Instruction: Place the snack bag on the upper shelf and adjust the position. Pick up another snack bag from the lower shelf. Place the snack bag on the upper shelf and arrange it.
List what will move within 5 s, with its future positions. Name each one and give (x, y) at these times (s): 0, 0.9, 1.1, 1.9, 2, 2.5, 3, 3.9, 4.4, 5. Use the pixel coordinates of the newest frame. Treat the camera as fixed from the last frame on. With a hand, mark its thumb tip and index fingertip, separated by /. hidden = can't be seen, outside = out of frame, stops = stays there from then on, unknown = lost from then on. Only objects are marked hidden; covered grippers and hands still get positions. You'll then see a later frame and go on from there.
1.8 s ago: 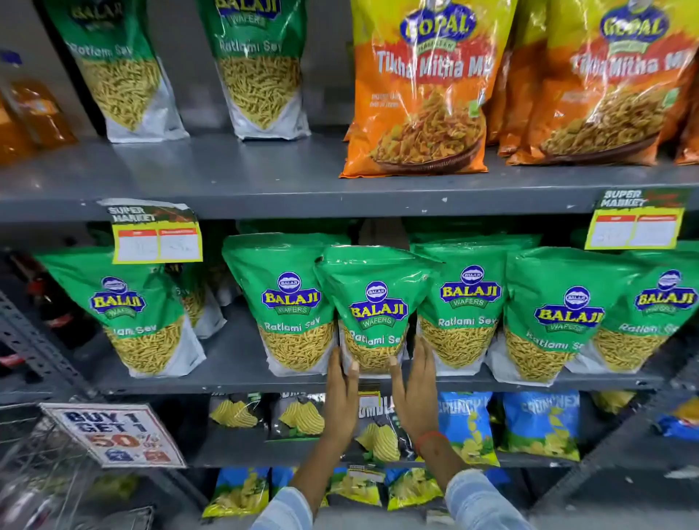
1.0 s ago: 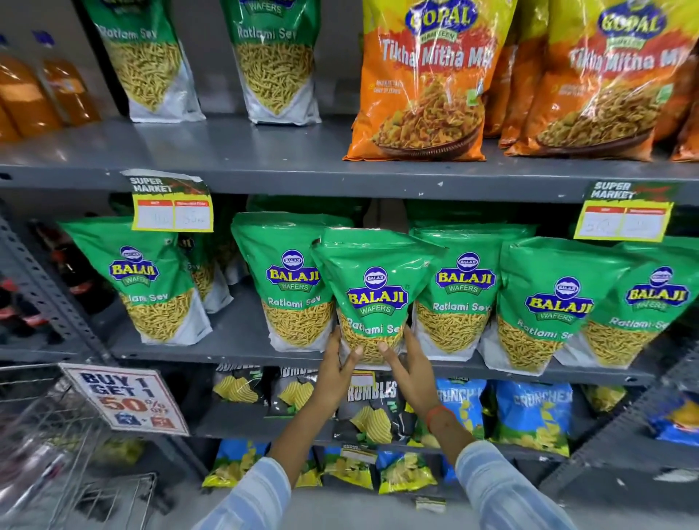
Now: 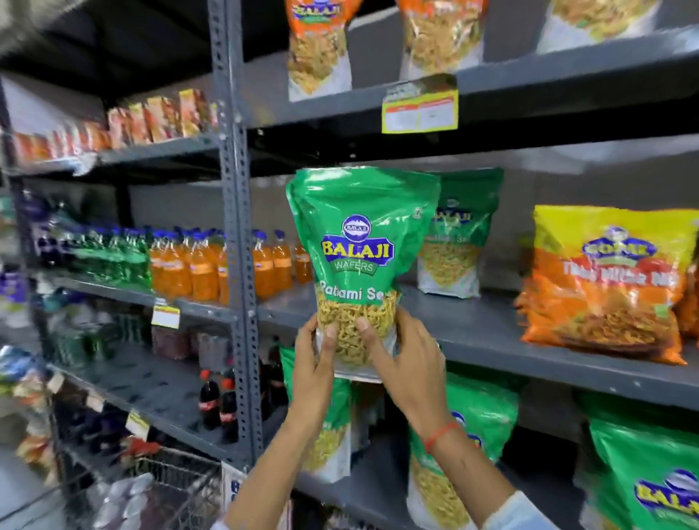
green Balaji Ratlami Sev bag: (356, 268) (313, 237) stops
green Balaji Ratlami Sev bag: outside outside outside outside outside outside outside (597, 388) (440, 273) (435, 229)
left hand: (333, 331)/(331, 314) (292, 270)/(284, 269) (298, 282)/(270, 262) outside outside outside outside (584, 479)/(550, 450) (413, 341)/(408, 333) (414, 279)/(406, 276)
right hand: (364, 324)/(381, 308) (306, 265)/(334, 261) (329, 257)/(361, 239) outside outside outside outside (616, 480)/(645, 441) (445, 344)/(462, 323) (436, 275)/(447, 265)

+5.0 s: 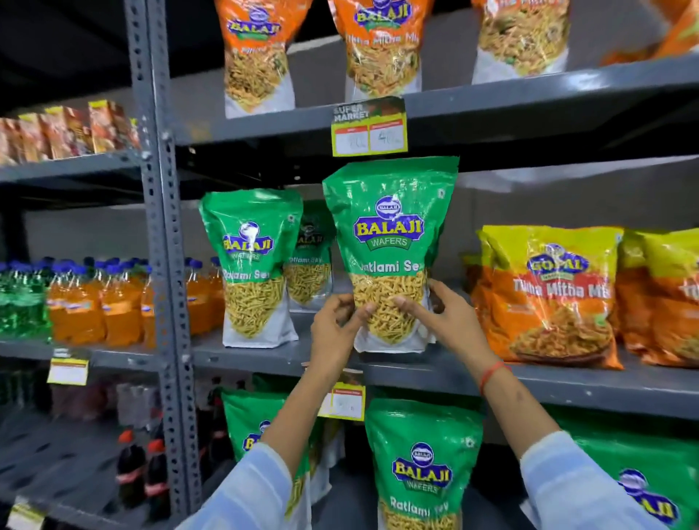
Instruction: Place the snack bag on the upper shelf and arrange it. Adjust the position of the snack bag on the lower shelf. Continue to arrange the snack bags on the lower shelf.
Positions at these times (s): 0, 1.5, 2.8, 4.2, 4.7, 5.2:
green Balaji Ratlami Sev bag: (390, 251) (395, 325) stops
green Balaji Ratlami Sev bag: (258, 439) (258, 439) (288, 467) (257, 472) stops
left hand: (372, 305)/(364, 302) (250, 453)/(225, 425) (257, 482)/(276, 483) (411, 520)/(378, 484) (412, 517)/(403, 503) (412, 524)/(401, 503)
right hand: (395, 300)/(404, 288) (279, 448)/(288, 428) (264, 502)/(304, 477) (424, 524)/(469, 497) (419, 529)/(439, 500) (419, 527)/(438, 504)

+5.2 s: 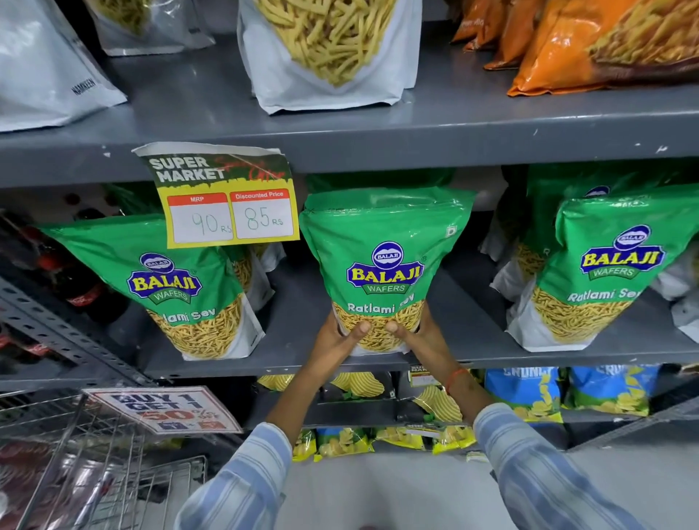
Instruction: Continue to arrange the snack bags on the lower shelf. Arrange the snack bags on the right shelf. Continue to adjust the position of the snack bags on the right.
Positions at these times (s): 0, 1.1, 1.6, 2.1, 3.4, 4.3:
green Balaji Ratlami Sev bag: (382, 273) (348, 279) stops
green Balaji Ratlami Sev bag: (606, 271) (606, 271) (574, 266) (579, 266) (614, 269) (614, 269)
left hand: (376, 325)/(358, 297) (584, 321)/(518, 280) (563, 334)/(533, 299) (580, 330)/(549, 307) outside outside
right hand: (383, 322)/(398, 291) (648, 303)/(657, 286) (590, 317)/(582, 283) (581, 320)/(575, 287) outside outside

